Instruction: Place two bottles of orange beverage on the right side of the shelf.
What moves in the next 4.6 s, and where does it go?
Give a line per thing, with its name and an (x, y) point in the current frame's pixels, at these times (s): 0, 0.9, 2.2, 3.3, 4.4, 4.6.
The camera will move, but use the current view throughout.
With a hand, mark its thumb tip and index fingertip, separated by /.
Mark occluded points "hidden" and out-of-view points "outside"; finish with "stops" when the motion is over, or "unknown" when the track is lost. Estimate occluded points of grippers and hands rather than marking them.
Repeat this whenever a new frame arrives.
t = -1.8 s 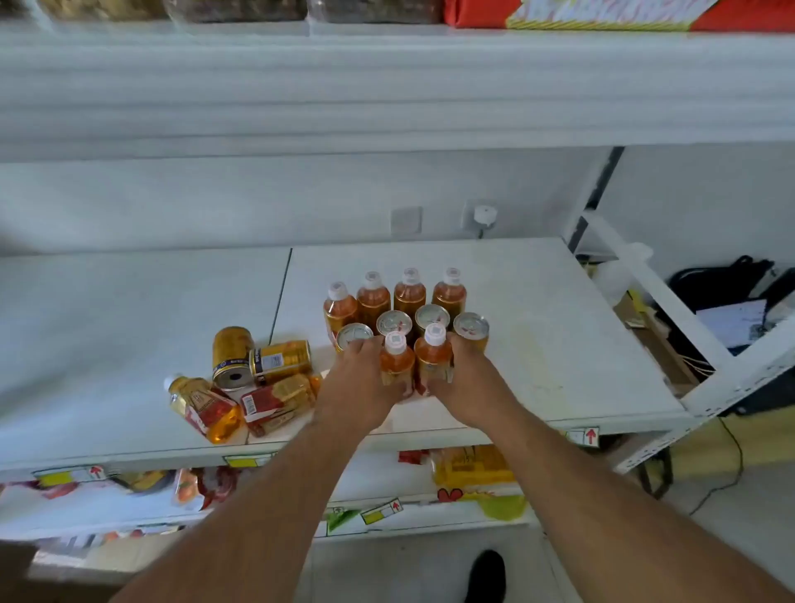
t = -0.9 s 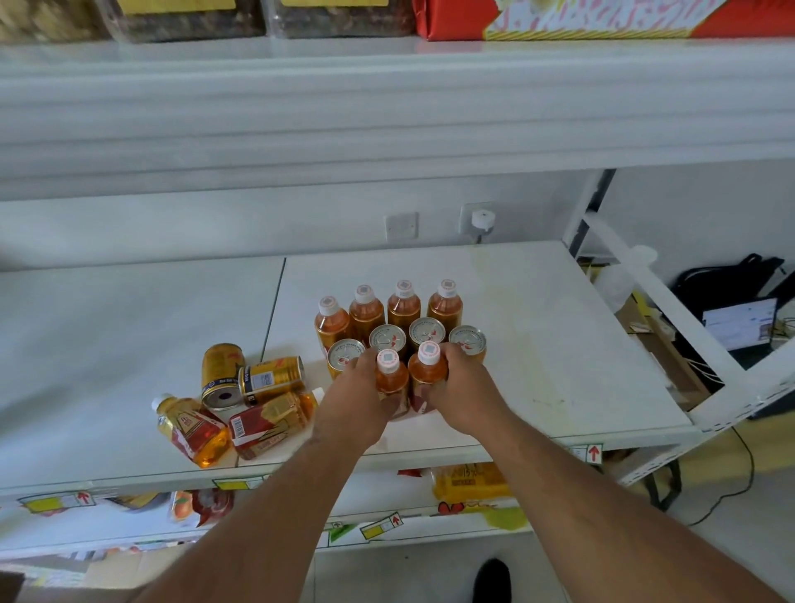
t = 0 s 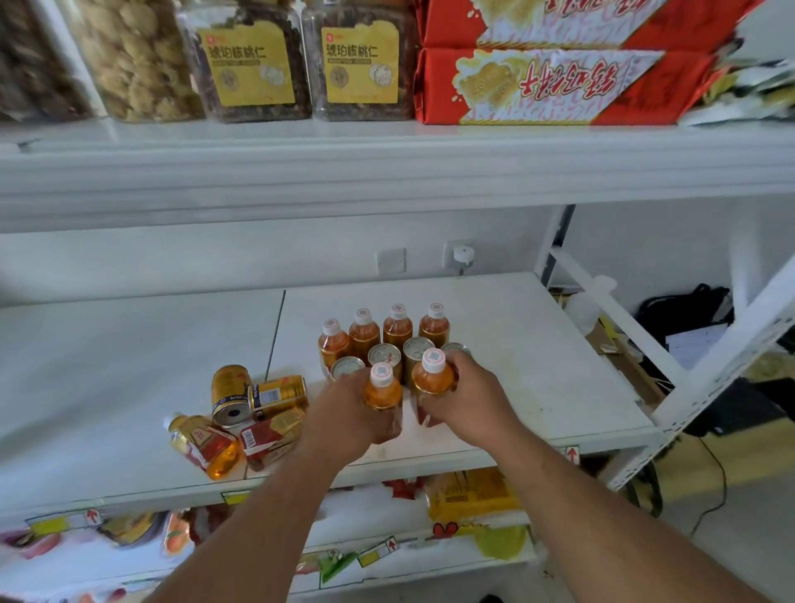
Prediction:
orange beverage bottle: (384, 397) (477, 490) (578, 416) (536, 322) (523, 300) (521, 297)
orange beverage bottle: (432, 385) (557, 463) (642, 402) (580, 310) (550, 297) (546, 296)
left hand: (391, 410)/(385, 387) (510, 508)/(495, 464) (613, 430)/(607, 399) (553, 317)/(547, 300) unknown
right hand: (418, 399)/(432, 360) (555, 481)/(553, 427) (641, 411)/(641, 371) (574, 305)/(578, 294) unknown

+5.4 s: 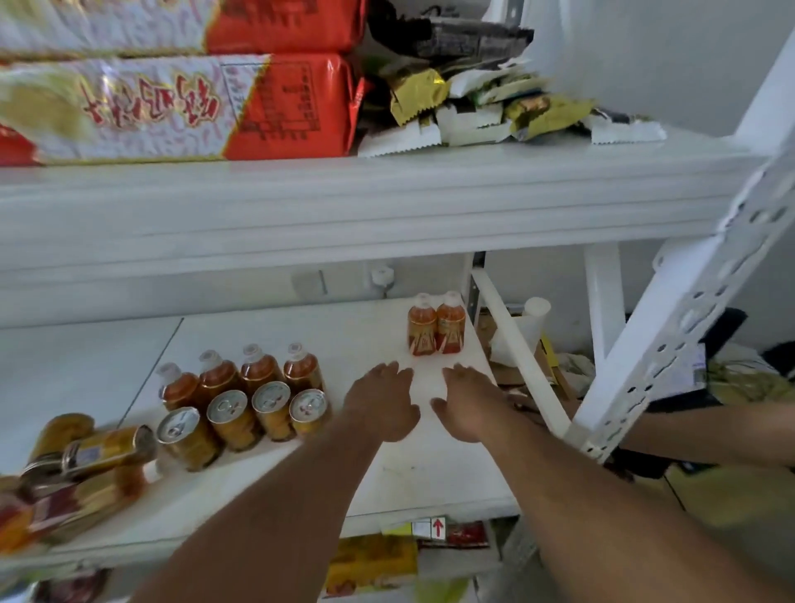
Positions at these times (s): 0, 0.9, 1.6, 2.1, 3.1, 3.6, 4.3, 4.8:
orange beverage bottle: (260, 370) (260, 370) (260, 370) (260, 370) (260, 370) (261, 369) (243, 352) (227, 338)
orange beverage bottle: (302, 370) (302, 370) (302, 370) (302, 370) (302, 370) (300, 366) (306, 361) (291, 327)
left hand: (416, 401)/(407, 363) (351, 536)/(331, 481) outside/(151, 535) (167, 490)/(171, 459) (232, 381)/(236, 331) (247, 382)/(253, 351) unknown
right hand: (433, 396)/(446, 365) (383, 502)/(399, 441) (209, 564)/(259, 485) (224, 453)/(260, 422) (281, 382)/(317, 340) (292, 383)/(296, 368) (285, 379)/(300, 351) (265, 339)/(282, 312)

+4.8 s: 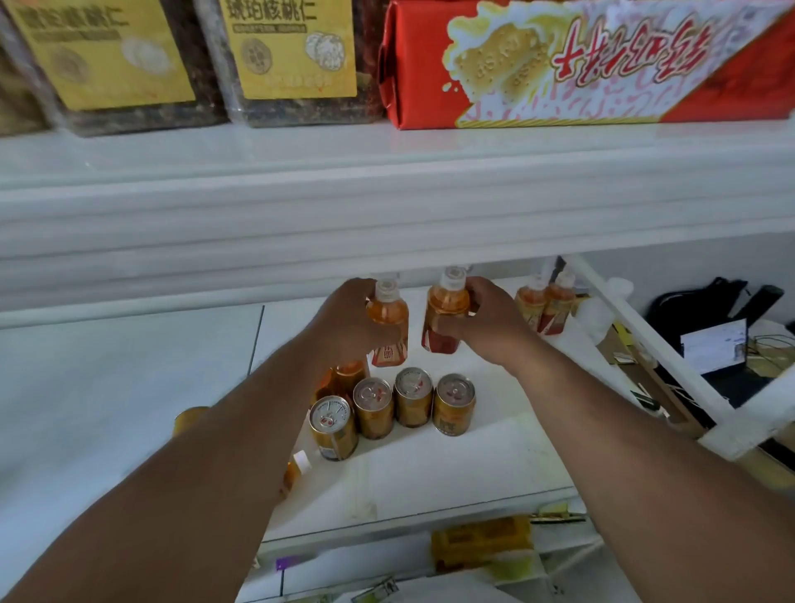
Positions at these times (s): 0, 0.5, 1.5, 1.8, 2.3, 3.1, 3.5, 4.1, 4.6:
orange beverage bottle: (388, 323) (427, 404) outside outside (648, 499) (579, 367) (560, 340) (549, 335) (544, 330)
orange beverage bottle: (446, 311) (483, 368) (609, 568) (668, 562) (726, 466) (627, 356) (598, 335) (584, 332) (576, 327)
left hand: (400, 330)/(394, 304) (445, 414)/(433, 393) outside outside/(589, 593) (690, 514)/(646, 451) (598, 370)/(580, 338) (579, 339)/(562, 318) (561, 350)/(539, 321) (549, 343)/(529, 326)
right hand: (437, 324)/(445, 295) (473, 382)/(478, 336) outside/(606, 528) (660, 598)/(665, 514) (726, 492)/(722, 424) (617, 364)/(621, 330) (581, 330)/(585, 326) (579, 341)/(587, 326) (572, 340)/(579, 335)

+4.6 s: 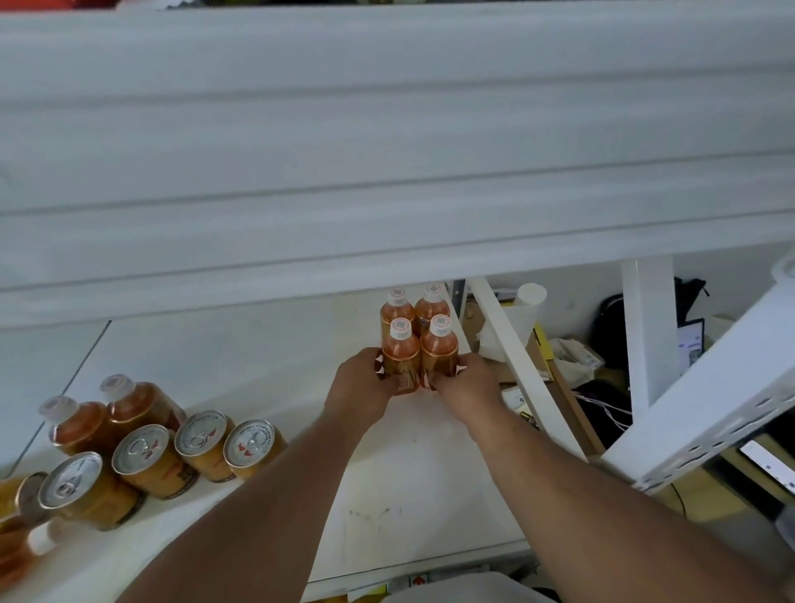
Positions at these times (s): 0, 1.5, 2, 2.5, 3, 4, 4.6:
left hand: (399, 373)/(384, 350) (366, 487)/(336, 451) outside outside outside (20, 466)/(20, 398) (64, 455)/(84, 409)
right hand: (428, 369)/(445, 361) (381, 470)/(402, 411) outside/(295, 572) outside outside (53, 447)/(130, 391) (98, 439)/(137, 398)

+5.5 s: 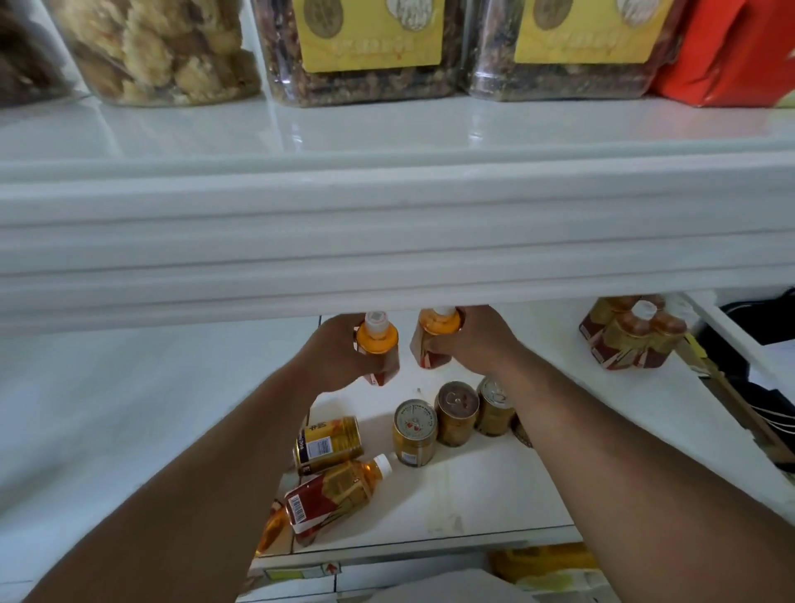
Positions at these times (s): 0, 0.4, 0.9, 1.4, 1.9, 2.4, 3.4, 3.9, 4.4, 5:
orange beverage bottle: (378, 348) (398, 358) (485, 433) (577, 599) outside outside (678, 391) (661, 370) (649, 366) (647, 362)
orange beverage bottle: (436, 336) (460, 327) (554, 405) (666, 552) outside outside (735, 385) (711, 369) (689, 365) (687, 360)
left hand: (388, 363)/(384, 329) (414, 376)/(403, 334) (512, 449)/(491, 401) outside/(592, 563) outside outside (712, 405)/(682, 362) (688, 384)/(664, 348) (657, 380)/(630, 363) (664, 383)/(623, 358)
right hand: (428, 345)/(431, 323) (452, 339)/(459, 302) (553, 415)/(550, 362) (677, 601)/(664, 500) outside outside (735, 393)/(730, 356) (704, 373)/(700, 346) (693, 380)/(697, 366) (686, 380)/(695, 367)

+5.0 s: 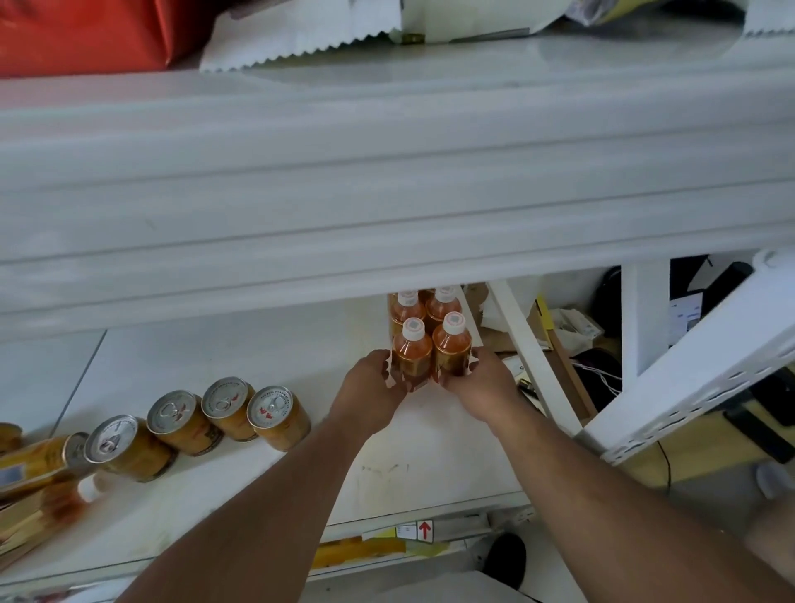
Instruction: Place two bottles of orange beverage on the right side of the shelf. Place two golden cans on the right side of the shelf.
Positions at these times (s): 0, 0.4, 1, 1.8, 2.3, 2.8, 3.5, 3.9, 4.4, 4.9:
golden can: (232, 409) (232, 409) (232, 409) (232, 409) (232, 409) (232, 409) (241, 409) (249, 407) (239, 395) (224, 381)
golden can: (278, 418) (278, 418) (278, 418) (278, 418) (278, 418) (278, 418) (279, 419) (282, 415) (283, 408) (287, 394)
left hand: (412, 375)/(389, 348) (396, 409)/(376, 358) (373, 561)/(342, 484) outside outside (165, 572)/(161, 490) (227, 436)/(218, 367) (237, 428)/(235, 379) (232, 420)/(227, 377) (212, 417)/(197, 360)
right hand: (433, 371)/(458, 354) (431, 410)/(457, 383) (380, 555)/(398, 470) outside/(220, 597) outside/(209, 554) (222, 540)/(273, 470) (237, 458)/(291, 413) (243, 447)/(282, 399) (246, 431)/(280, 391) (239, 426)/(283, 369)

